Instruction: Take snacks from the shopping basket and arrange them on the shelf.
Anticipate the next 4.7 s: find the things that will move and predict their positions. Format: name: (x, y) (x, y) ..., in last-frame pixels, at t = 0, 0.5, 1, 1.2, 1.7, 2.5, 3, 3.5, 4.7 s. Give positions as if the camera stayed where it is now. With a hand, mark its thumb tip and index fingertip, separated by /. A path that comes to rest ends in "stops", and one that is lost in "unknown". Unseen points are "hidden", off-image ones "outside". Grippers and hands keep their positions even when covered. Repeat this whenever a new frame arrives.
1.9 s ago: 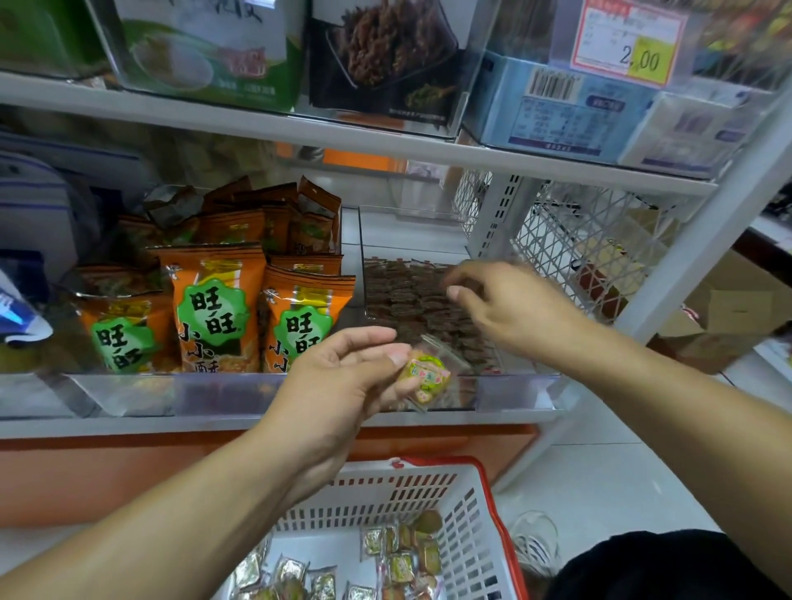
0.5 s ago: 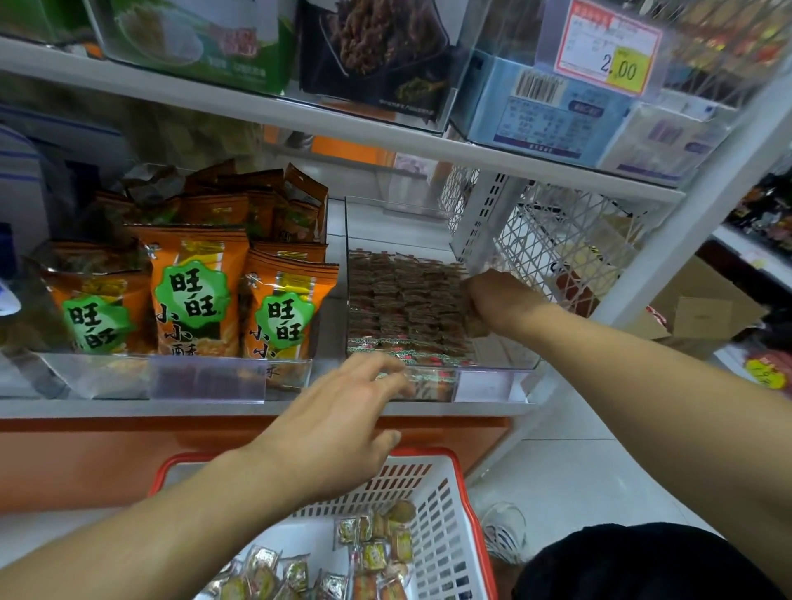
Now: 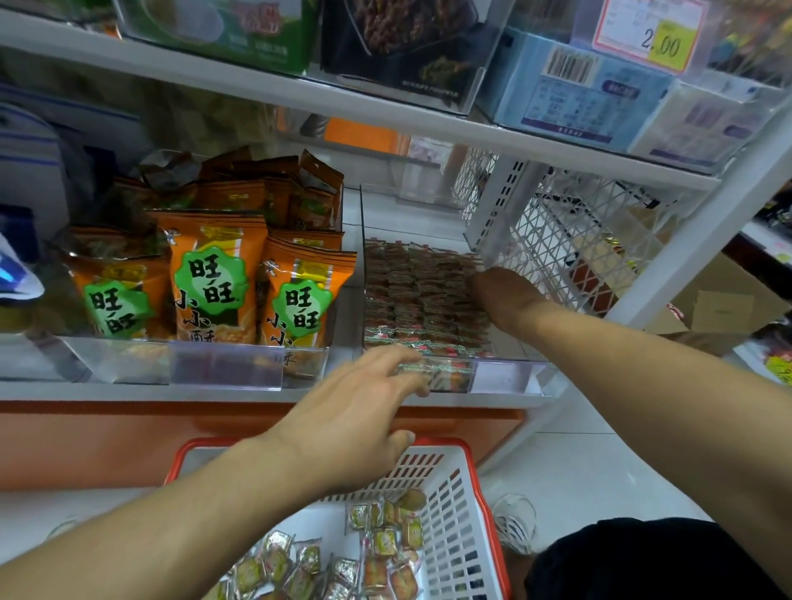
bunch of wrapped biscuit packets: hidden hidden hidden hidden hidden (304, 535) (365, 412) (384, 425) (398, 383)
bunch of wrapped biscuit packets: hidden hidden hidden hidden hidden (371, 548) (446, 368) (427, 379) (475, 332)
left hand: (426, 426)/(440, 377) (313, 567)/(332, 523) (265, 596)/(284, 545) (267, 579)/(303, 517) (278, 574)/(293, 539) (339, 505)/(328, 516) (395, 368)/(404, 340) (392, 335)/(428, 386) (414, 372)/(414, 383)
right hand: (491, 293)/(485, 301) (372, 495)/(360, 519) outside/(342, 533) outside/(337, 550) outside/(326, 588) (383, 551)/(365, 538) (442, 374)/(420, 340) (420, 392)/(412, 357) (480, 353)/(464, 332)

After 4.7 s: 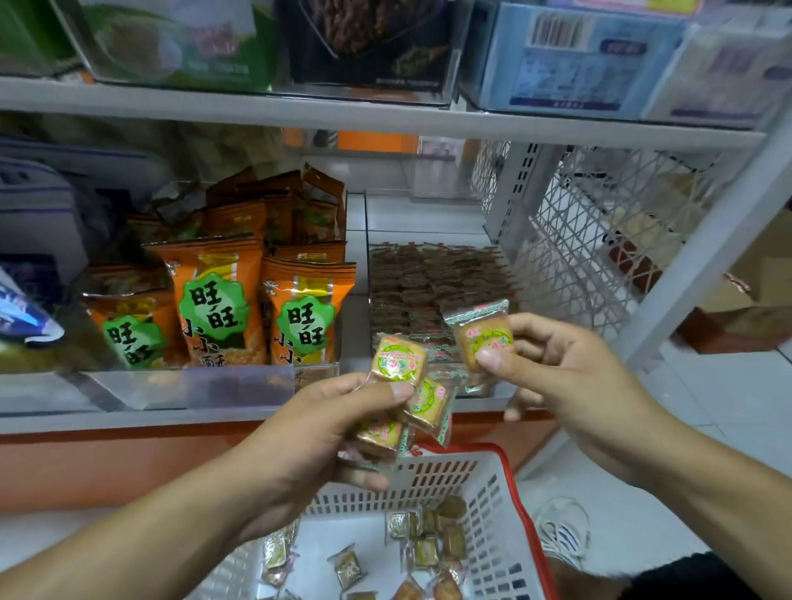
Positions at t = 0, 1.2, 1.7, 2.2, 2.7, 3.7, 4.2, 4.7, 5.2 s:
bunch of wrapped biscuit packets: (402, 398) (393, 473) (390, 472) (366, 489) (367, 423) (394, 380) (394, 382) (386, 376) (406, 360)
bunch of wrapped biscuit packets: (481, 339) (445, 405) (481, 474) (448, 490) (435, 406) hidden hidden hidden hidden
left hand: (414, 388)/(423, 396) (430, 449)/(423, 449) (418, 483)/(396, 480) (416, 463)/(411, 470) (420, 448)/(396, 419) (437, 368)/(419, 365) (430, 358)/(417, 367) (366, 321)/(395, 311) (389, 353)/(378, 317)
right hand: (487, 361)/(470, 339) (460, 406)/(423, 407) (493, 486)/(449, 447) (470, 509)/(417, 437) (448, 427)/(411, 395) (514, 308)/(515, 285) (510, 311)/(509, 278) (377, 389)/(382, 329) (441, 363)/(413, 313)

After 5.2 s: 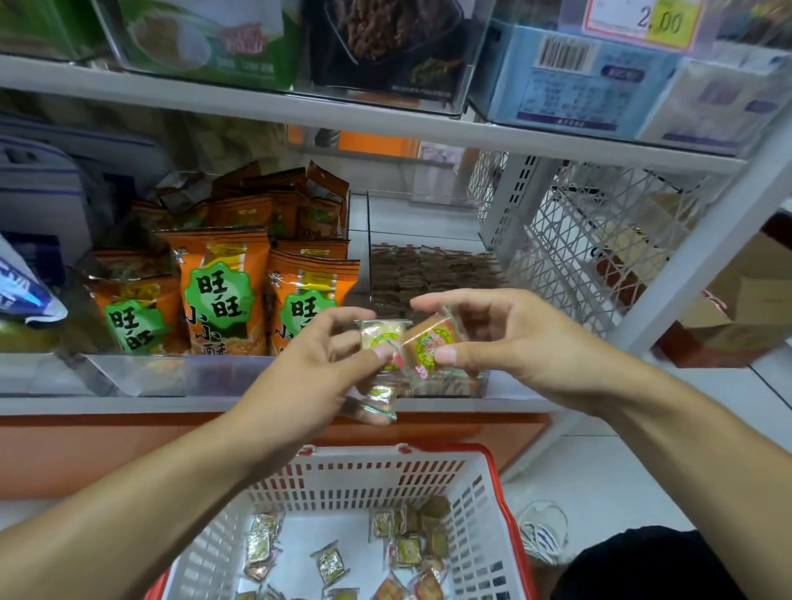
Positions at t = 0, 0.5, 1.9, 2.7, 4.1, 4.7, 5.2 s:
bunch of wrapped biscuit packets: (406, 356) (393, 352) (366, 392) (522, 316) hidden hidden hidden
left hand: (390, 348)/(380, 314) (396, 369)/(380, 323) (340, 322)/(382, 356) (439, 428)/(441, 342) (289, 585)/(297, 537) outside/(358, 597) outside
right hand: (440, 360)/(415, 311) (419, 356)/(436, 341) (351, 432)/(335, 334) (524, 325)/(531, 307) outside/(419, 598) outside/(387, 590) outside

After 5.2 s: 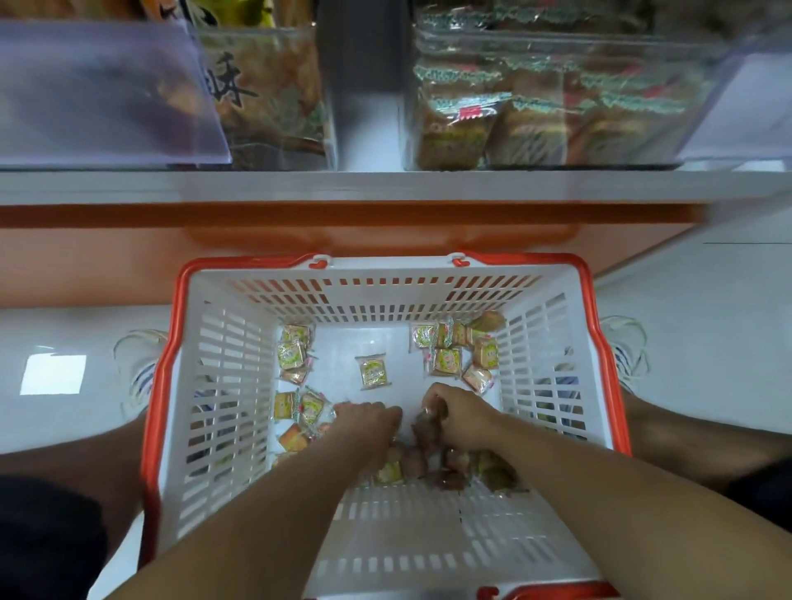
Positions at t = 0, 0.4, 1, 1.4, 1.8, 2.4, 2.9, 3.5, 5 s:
bunch of wrapped biscuit packets: hidden (379, 447) (399, 225) (455, 177) (549, 148) (522, 85) (538, 108) (544, 27) (521, 92)
bunch of wrapped biscuit packets: (428, 428) (420, 413) (595, 77) outside outside hidden hidden hidden hidden
left hand: (377, 445)/(389, 424) (384, 453)/(385, 438) (473, 276)/(489, 255) unknown
right hand: (442, 434)/(427, 413) (430, 434)/(413, 402) (525, 201)/(572, 31) (640, 15)/outside unknown

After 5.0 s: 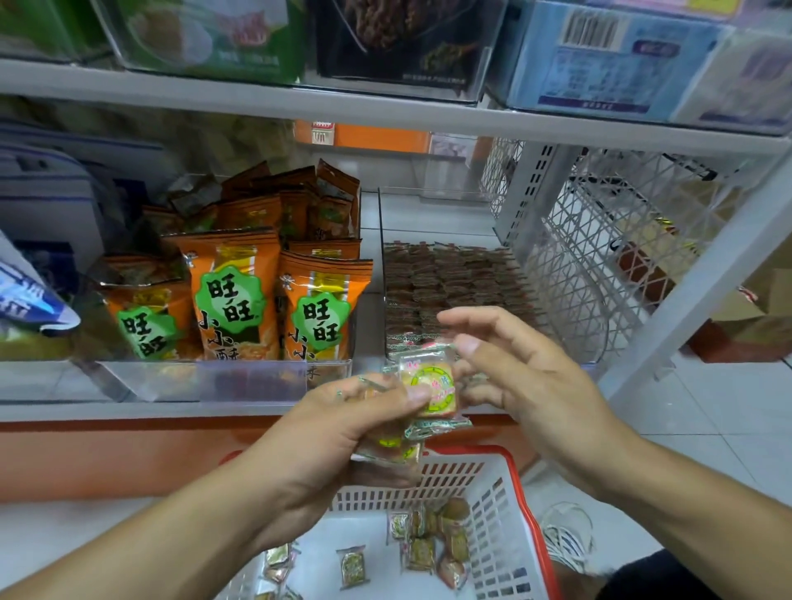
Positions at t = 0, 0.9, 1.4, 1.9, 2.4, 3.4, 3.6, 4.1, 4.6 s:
bunch of wrapped biscuit packets: (415, 402) (407, 398) (410, 400) (406, 372) (416, 390) (430, 389) (415, 388) (404, 364) (382, 398)
left hand: (439, 404)/(426, 400) (373, 332)/(406, 374) (396, 361)/(394, 356) (395, 393)/(376, 331) (335, 328)/(374, 336) (353, 356)/(378, 344) (360, 347)/(381, 338) (346, 345)/(366, 336) (353, 325)/(429, 351)
right hand: (444, 352)/(434, 327) (431, 387)/(395, 375) (432, 389)/(390, 386) (452, 369)/(405, 353) (445, 386)/(398, 378) (472, 405)/(408, 386) (447, 407)/(401, 382) (423, 382)/(384, 349) (379, 446)/(366, 332)

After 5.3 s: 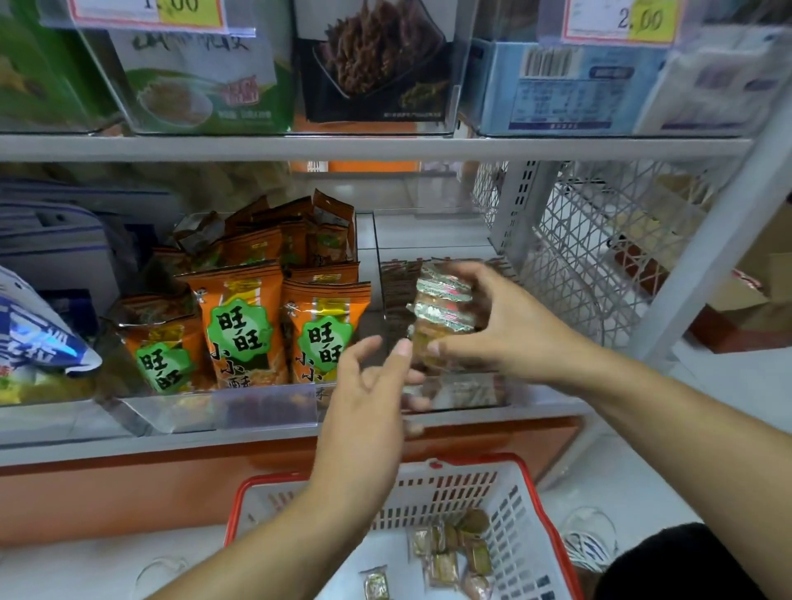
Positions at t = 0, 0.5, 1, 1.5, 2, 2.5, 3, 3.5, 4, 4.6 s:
bunch of wrapped biscuit packets: (443, 314) (398, 261) (396, 254) (391, 260) stops
bunch of wrapped biscuit packets: hidden hidden hidden hidden hidden hidden hidden hidden outside (381, 477)
bunch of wrapped biscuit packets: hidden hidden hidden hidden hidden hidden hidden outside outside (450, 451)
left hand: (403, 337)/(395, 329) (414, 365)/(386, 321) (429, 381)/(380, 312) (407, 510)/(397, 495) outside outside outside outside outside (417, 443)/(451, 428)
right hand: (427, 355)/(433, 272) (398, 275)/(396, 242) (396, 269)/(407, 233) (428, 299)/(406, 286) outside outside outside outside outside (435, 498)/(418, 440)

